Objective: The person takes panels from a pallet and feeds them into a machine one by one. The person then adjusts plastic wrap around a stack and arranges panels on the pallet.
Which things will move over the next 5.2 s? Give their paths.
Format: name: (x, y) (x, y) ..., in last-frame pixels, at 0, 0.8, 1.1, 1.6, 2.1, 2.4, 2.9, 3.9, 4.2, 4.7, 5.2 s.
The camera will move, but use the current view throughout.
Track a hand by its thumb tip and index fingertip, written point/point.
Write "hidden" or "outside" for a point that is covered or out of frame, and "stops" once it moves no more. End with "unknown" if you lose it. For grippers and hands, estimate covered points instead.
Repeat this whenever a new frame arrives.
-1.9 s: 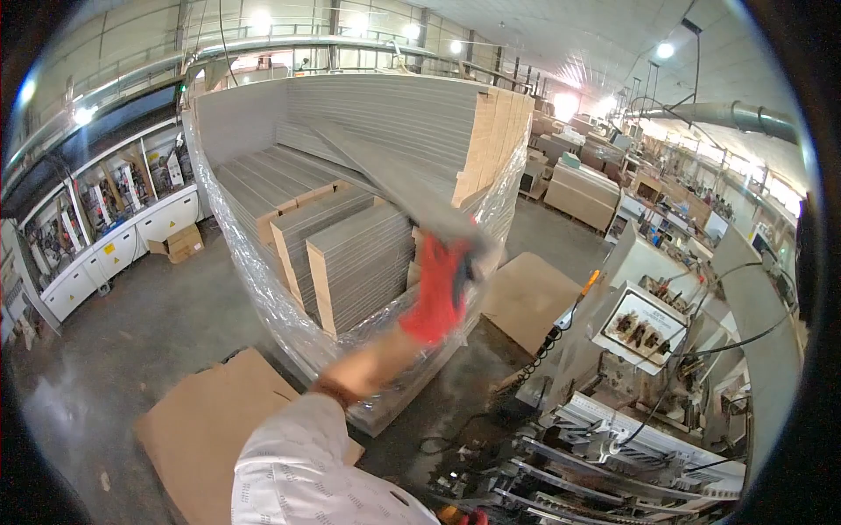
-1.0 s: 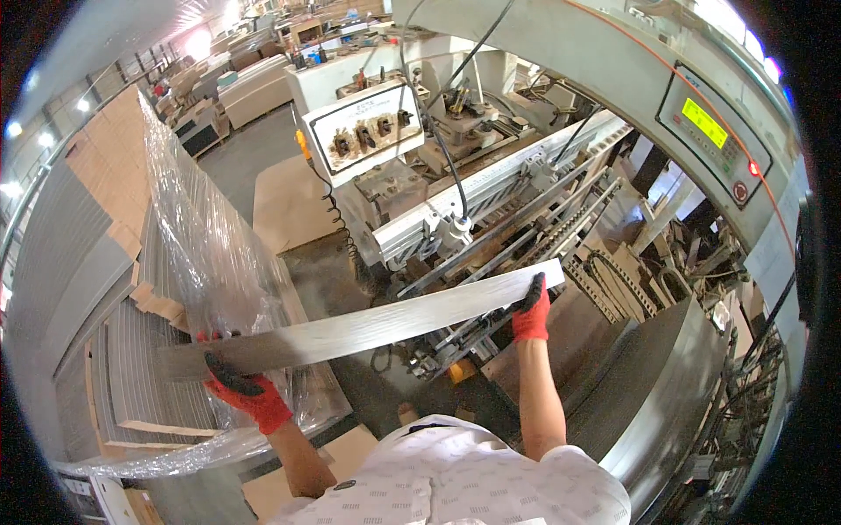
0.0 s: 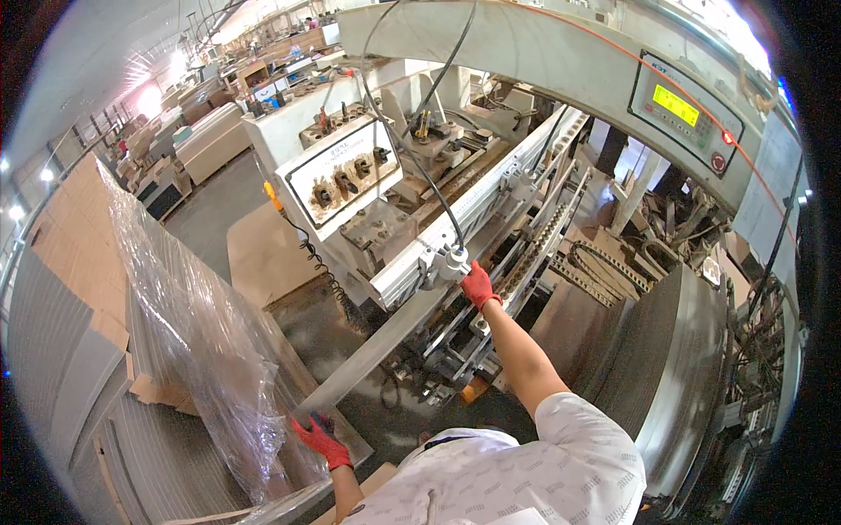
long narrow gray panel: (424, 302) (421, 303) (421, 305) (420, 302) (422, 301) (419, 302) (422, 298) (593, 372) (603, 372) hidden hidden
left hand: (309, 418)/(288, 415) (312, 416)/(290, 413) (333, 415)/(309, 397) (325, 410)/(312, 390) (324, 410)/(310, 391) (324, 408)/(309, 388) (333, 402)/(317, 379) (535, 437)/(532, 409) (482, 423)/(479, 401) (358, 378)/(342, 359) (95, 306)/(79, 344)
right hand: (461, 273)/(469, 266) (462, 282)/(467, 268) (464, 328)/(462, 315) (463, 325)/(463, 317) (459, 328)/(461, 320) (457, 328)/(458, 321) (454, 345)/(447, 344) (566, 379)/(578, 386) (579, 390)/(591, 397) (530, 394)/(534, 386) (509, 360)/(514, 355)

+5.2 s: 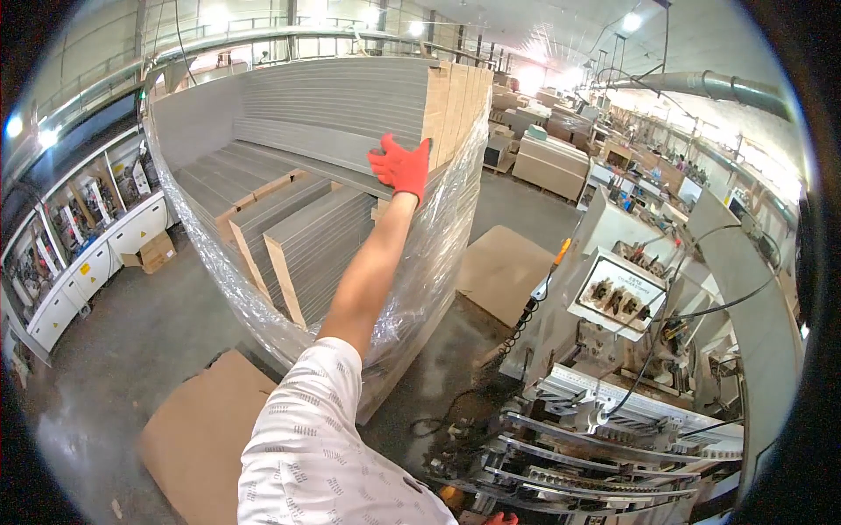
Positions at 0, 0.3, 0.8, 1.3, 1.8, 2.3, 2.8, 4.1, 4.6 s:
long narrow gray panel: (322, 143) (308, 142) (301, 143) (305, 149) (429, 336) (530, 437) (528, 413) stops
left hand: (422, 146)/(384, 140) (384, 135)/(345, 142) (410, 146)/(384, 132) (389, 155)/(381, 146) (359, 267)/(400, 241) (380, 340)/(388, 341) (384, 347)/(384, 338) (406, 361)/(401, 344) (419, 378)/(430, 360)
right hand: (501, 513)/(506, 515) (493, 517)/(499, 520) (487, 502)/(497, 503) (468, 496)/(481, 492) (531, 477)/(537, 458) (580, 456)/(580, 464) (557, 432)/(566, 434) (569, 446)/(579, 440) (534, 465)/(541, 458)

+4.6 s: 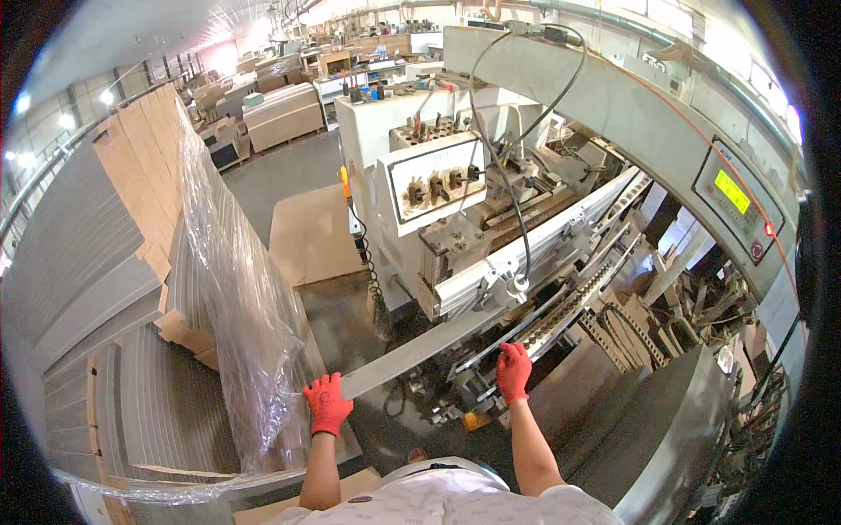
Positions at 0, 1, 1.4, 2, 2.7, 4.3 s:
long narrow gray panel: (453, 329) (456, 332) (451, 335) (500, 362) (621, 425) hidden
left hand: (349, 398)/(339, 378) (346, 395)/(339, 379) (345, 395)/(339, 377) (360, 438)/(356, 417) (513, 455)/(526, 428) (143, 313)/(123, 329)
right hand: (506, 355)/(504, 346) (503, 357)/(502, 350) (504, 352)/(501, 351) (476, 423)/(474, 408) (584, 433)/(597, 441) (470, 374)/(472, 354)

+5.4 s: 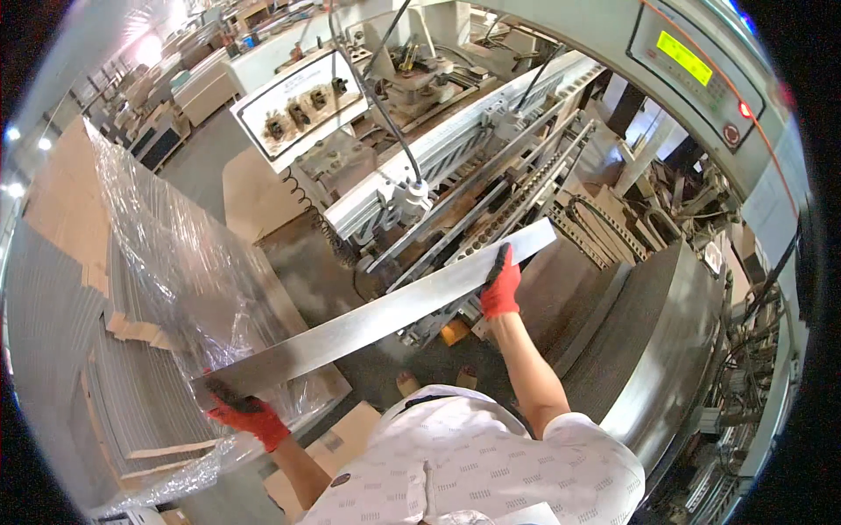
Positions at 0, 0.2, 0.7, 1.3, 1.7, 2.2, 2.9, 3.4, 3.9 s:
long narrow gray panel: (381, 318) (406, 274) (381, 244) (368, 256) (360, 261) (345, 262) (357, 260) (347, 286) (357, 266)
left hand: (221, 392)/(204, 380) (254, 377)/(247, 369) (271, 355)/(259, 347) (286, 351)/(268, 350) (290, 344)/(267, 346) (306, 342)/(285, 323) (294, 334)/(286, 318) (299, 327)/(291, 314) (317, 323)/(306, 309)
right hand: (508, 245)/(495, 244) (475, 218)/(480, 220) (435, 206)/(447, 200) (452, 207)/(452, 204) (451, 209)/(448, 199) (451, 251)/(449, 239) (452, 251)/(449, 242) (443, 235)/(442, 230) (452, 249)/(446, 243)

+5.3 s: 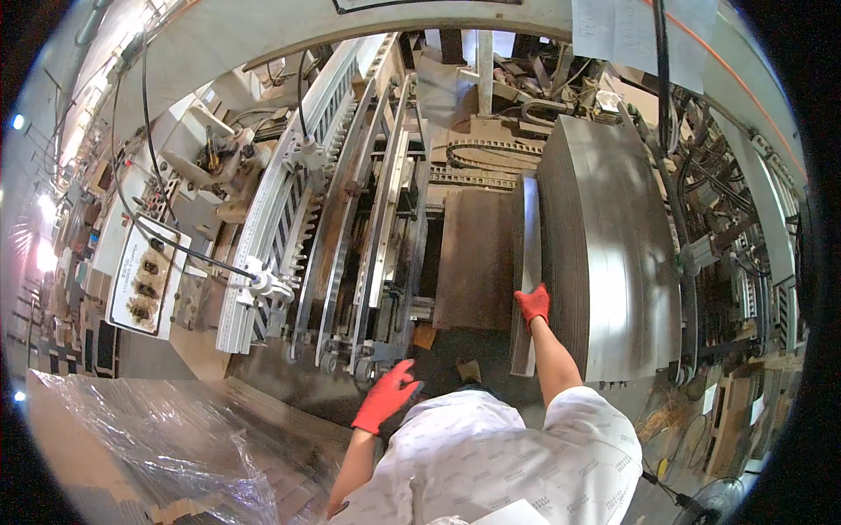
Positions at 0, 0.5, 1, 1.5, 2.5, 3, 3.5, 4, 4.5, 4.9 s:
long narrow gray panel: hidden hidden outside outside (314, 312) (299, 327) (300, 319) (291, 327) (296, 300) (292, 304)
left hand: (418, 386)/(411, 362) (242, 424)/(217, 420) (115, 486)/(124, 517) (155, 521)/(144, 522) (281, 481)/(274, 478) (283, 467)/(275, 463) (285, 465)/(277, 462) (281, 458)/(266, 461) (287, 442)/(267, 437) (279, 440)/(260, 432)
right hand: (516, 294)/(536, 287) (432, 306)/(435, 286) (330, 343)/(318, 325) (330, 358)/(319, 349) (322, 263)/(343, 242) (313, 268)/(320, 254) (328, 268)/(324, 254) (336, 290)/(328, 276) (344, 327)/(339, 325) (341, 329)/(335, 325)

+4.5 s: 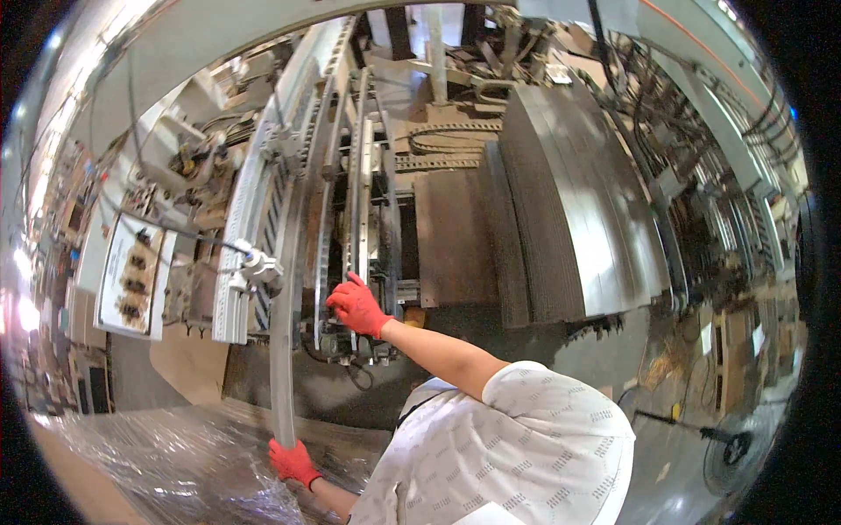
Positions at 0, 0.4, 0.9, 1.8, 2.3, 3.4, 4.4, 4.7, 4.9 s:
long narrow gray panel: (284, 295) (280, 300) (283, 310) (307, 292) (432, 225) (499, 237) hidden hidden hidden
left hand: (298, 445)/(277, 443) (289, 445)/(268, 439) (302, 445)/(274, 439) (343, 449)/(312, 435) (420, 371)/(392, 334) (349, 348)/(336, 339) (341, 358)/(325, 357) (346, 355)/(339, 355) (349, 355)/(336, 350)
right hand: (338, 307)/(333, 305) (336, 309)/(329, 305) (339, 309)/(331, 307) (334, 384)/(323, 376) (405, 268)/(435, 252) (504, 320)/(506, 304) (493, 332)/(490, 325) (510, 325)/(506, 315) (504, 318)/(501, 308)

